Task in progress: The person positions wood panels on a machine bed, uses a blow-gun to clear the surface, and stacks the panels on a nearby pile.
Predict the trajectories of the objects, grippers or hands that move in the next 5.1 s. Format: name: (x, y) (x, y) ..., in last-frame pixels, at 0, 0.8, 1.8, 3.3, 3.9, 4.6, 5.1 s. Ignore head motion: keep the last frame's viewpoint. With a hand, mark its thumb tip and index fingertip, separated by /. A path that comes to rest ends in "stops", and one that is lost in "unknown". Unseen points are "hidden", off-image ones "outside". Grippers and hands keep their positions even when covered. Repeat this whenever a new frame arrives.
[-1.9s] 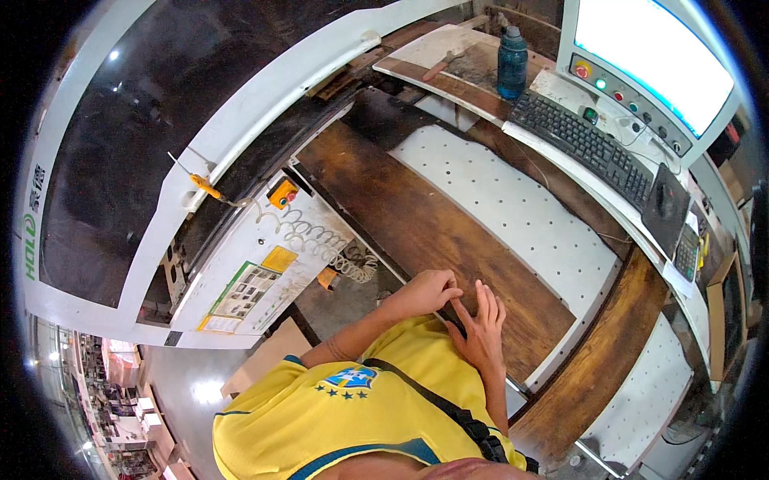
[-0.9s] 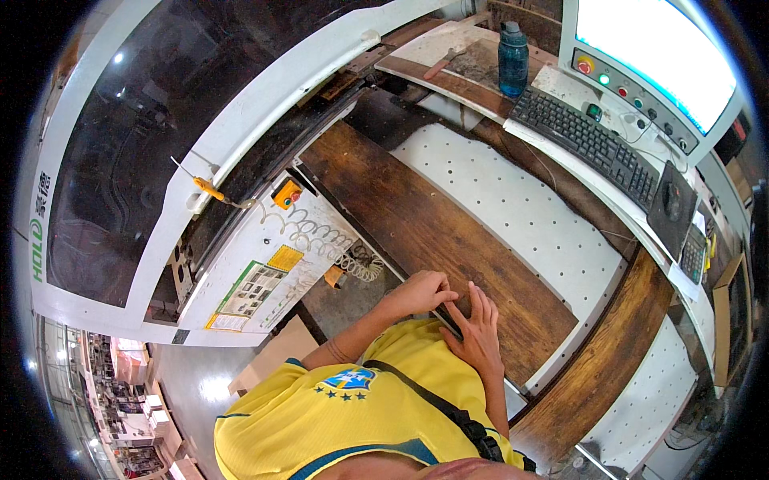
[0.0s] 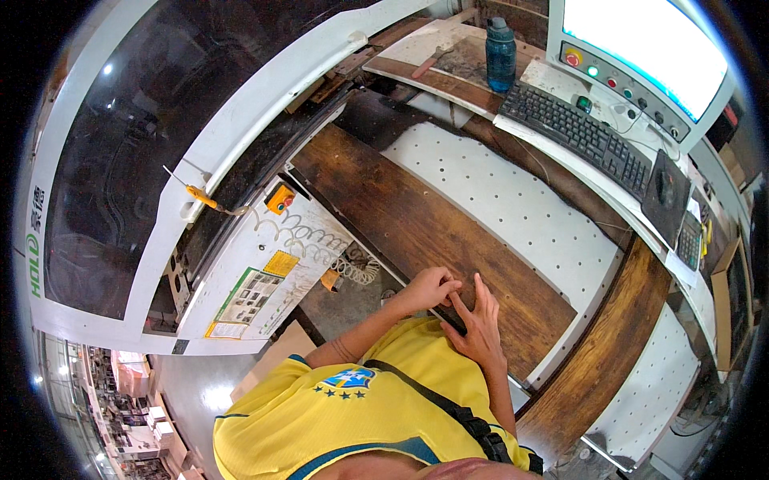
brown wood-grain panel: hidden hidden (489, 167) (490, 180) (483, 179) (462, 205) (433, 235)
left hand: (459, 282)/(449, 290) (461, 280)/(453, 286) (461, 282)/(451, 287) (452, 300)/(451, 292) (462, 289)/(460, 280) (424, 207)/(427, 218) (418, 286)/(422, 294)
right hand: (445, 323)/(453, 290) (448, 320)/(456, 288) (448, 320)/(455, 288) (597, 228)/(613, 224) (603, 249)/(614, 245) (562, 305)/(602, 310) (584, 341)/(619, 329)

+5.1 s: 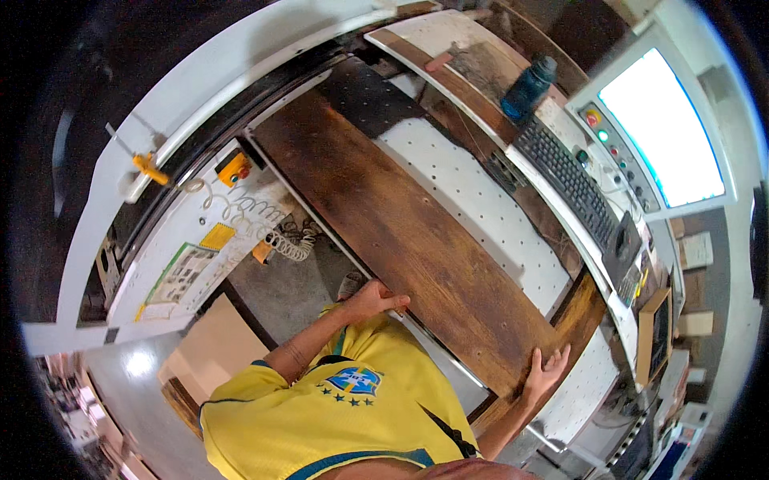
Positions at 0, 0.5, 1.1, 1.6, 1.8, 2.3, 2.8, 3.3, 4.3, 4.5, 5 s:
brown wood-grain panel: (571, 338) (531, 373) (523, 391) (513, 389) (510, 387) (512, 403) (527, 421) (506, 336) (381, 99) (393, 104) (426, 117)
left hand: (409, 301)/(406, 305) (401, 265)/(399, 267) (479, 303)/(474, 300) (484, 306)/(478, 304) (486, 309)/(484, 308) (509, 372)/(497, 368) (501, 413)/(496, 413) (464, 375)/(456, 375) (355, 126)/(355, 143) (358, 115)/(356, 133) (376, 129)/(351, 106)
right hand: (538, 352)/(567, 346) (487, 438)/(501, 446) (455, 462)/(463, 475) (435, 471)/(424, 471) (417, 442)/(406, 447) outside outside outside (492, 263)/(495, 267) (506, 265)/(506, 272) (493, 265)/(508, 263)

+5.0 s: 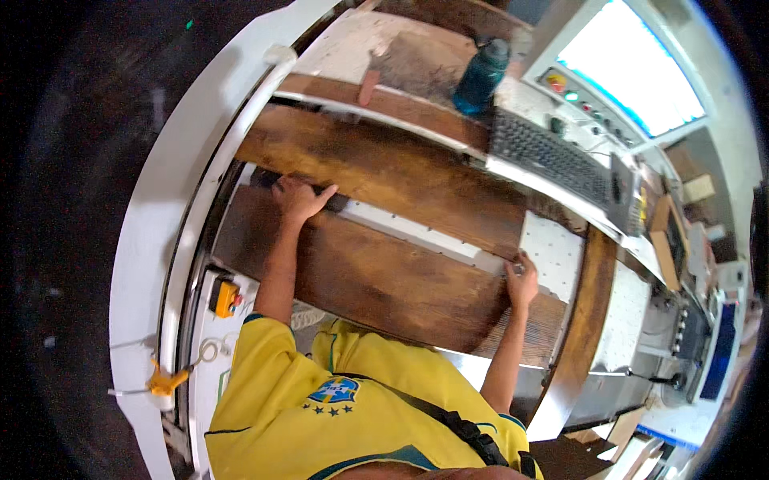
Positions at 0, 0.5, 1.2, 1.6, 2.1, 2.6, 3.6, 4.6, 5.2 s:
brown wood-grain panel: (387, 278) (387, 278) (387, 278) (387, 278) (387, 278) (387, 278) (371, 268) (384, 260) (386, 270)
brown wood-grain panel: (390, 174) (384, 187) (367, 189) (367, 185) (366, 180) (375, 168) (326, 159) stops
yellow air blow-gun: (165, 382) (165, 382) (165, 382) (165, 382) (165, 382) (165, 382) (161, 401) (379, 358) (154, 383)
left hand: (335, 189)/(295, 173) (317, 198)/(285, 184) (295, 191)/(273, 169) (292, 190)/(273, 171) (294, 189)/(268, 169) (346, 209)/(333, 202) (151, 396)/(156, 368) (380, 355)/(365, 362) (145, 371)/(144, 370)
right hand: (507, 264)/(520, 254) (506, 256)/(514, 248) (488, 251)/(495, 243) (486, 250)/(495, 241) (482, 252)/(495, 239) (480, 243)/(499, 224) (555, 290)/(570, 291) (562, 300)/(571, 306) (554, 327)/(558, 326)

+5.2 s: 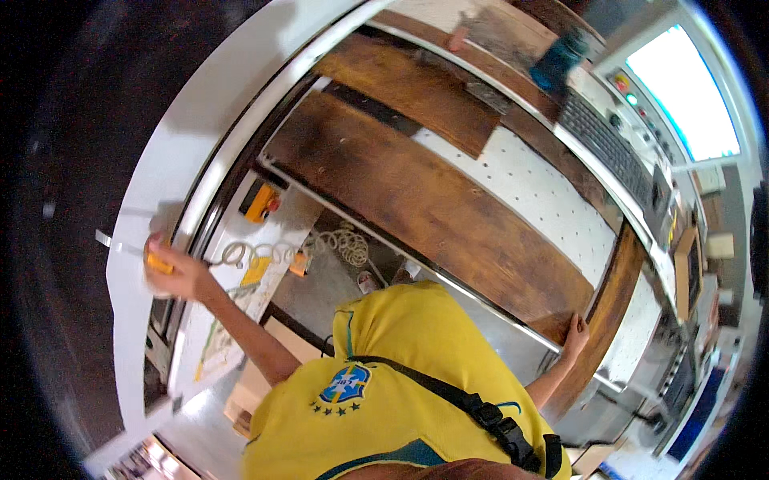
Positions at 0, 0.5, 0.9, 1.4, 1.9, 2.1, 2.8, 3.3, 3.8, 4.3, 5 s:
brown wood-grain panel: (435, 210) (469, 231) (475, 237) (475, 238) (462, 237) (442, 268) (425, 277) (432, 336) (467, 443) (455, 470) (486, 471)
left hand: (154, 244)/(153, 246) (308, 129)/(281, 128) (329, 98)/(303, 103) (316, 99)/(294, 104) (309, 95)/(290, 115) (322, 101)/(301, 118) (374, 113)/(347, 124) (459, 139)/(421, 139) (621, 336)/(606, 308) (578, 458)/(576, 438) (572, 471)/(577, 453)
right hand: (575, 311)/(577, 314) (566, 309)/(568, 317) (566, 308)/(567, 317) (568, 312)/(571, 319) (549, 327)/(549, 334) (522, 363)/(515, 369) (490, 387)/(470, 387) (447, 429)/(430, 425) outside/(363, 473) outside outside

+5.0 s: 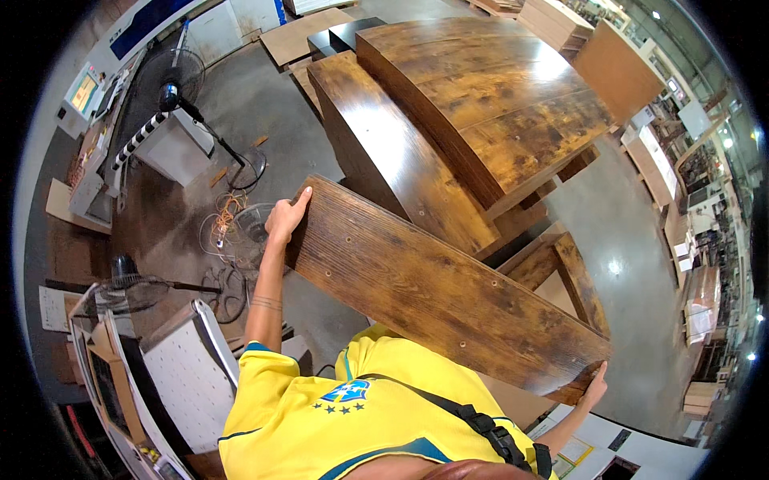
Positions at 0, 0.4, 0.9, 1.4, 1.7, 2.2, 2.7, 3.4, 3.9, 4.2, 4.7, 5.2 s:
brown wood-grain panel: (439, 292) (405, 180) (368, 101) (357, 79) (364, 88) (360, 81) (363, 75) (378, 73) (378, 70) (365, 69) (362, 83) (398, 163)
left hand: (309, 189)/(291, 208) (296, 104)/(276, 124) (308, 60)/(294, 78) (335, 53)/(322, 65) (340, 66)/(328, 67) (339, 60)/(325, 70) (337, 59)/(323, 68) (308, 68)/(309, 82) (310, 64)/(310, 80) (315, 63)/(304, 71) (334, 60)/(322, 69) (256, 108)/(270, 110)
right hand: (605, 360)/(588, 380) (554, 332)/(541, 347) (521, 310)/(505, 327) (502, 287)/(484, 309) (501, 298)/(483, 318) (493, 281)/(475, 302) (487, 274)/(471, 292) (444, 274)/(441, 283) (453, 271)/(445, 280) (464, 286)/(459, 308) (486, 287)/(471, 297) (479, 296)/(464, 304)

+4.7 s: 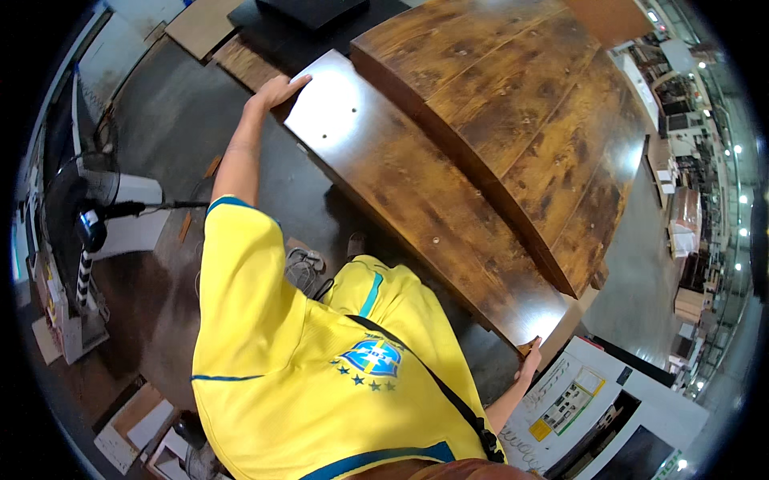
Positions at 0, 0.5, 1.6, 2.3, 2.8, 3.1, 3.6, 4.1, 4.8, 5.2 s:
brown wood-grain panel: (433, 204) (425, 200) (416, 196) (476, 256) (521, 333) (521, 333) hidden hidden hidden hidden
left hand: (309, 80)/(287, 91) (213, 184)/(230, 169) (287, 162)/(303, 169) (347, 188)/(356, 191) (441, 342)/(434, 334) (465, 401)/(462, 392) (450, 443)/(457, 433) (457, 448)/(463, 442) (483, 468)/(479, 464) outside
right hand: (540, 337)/(526, 339) (537, 348)/(523, 351) (540, 350)/(528, 350) (530, 343)/(525, 338) (489, 402)/(497, 403) (456, 451)/(448, 466) (401, 477)/outside (385, 475)/(364, 475) outside outside

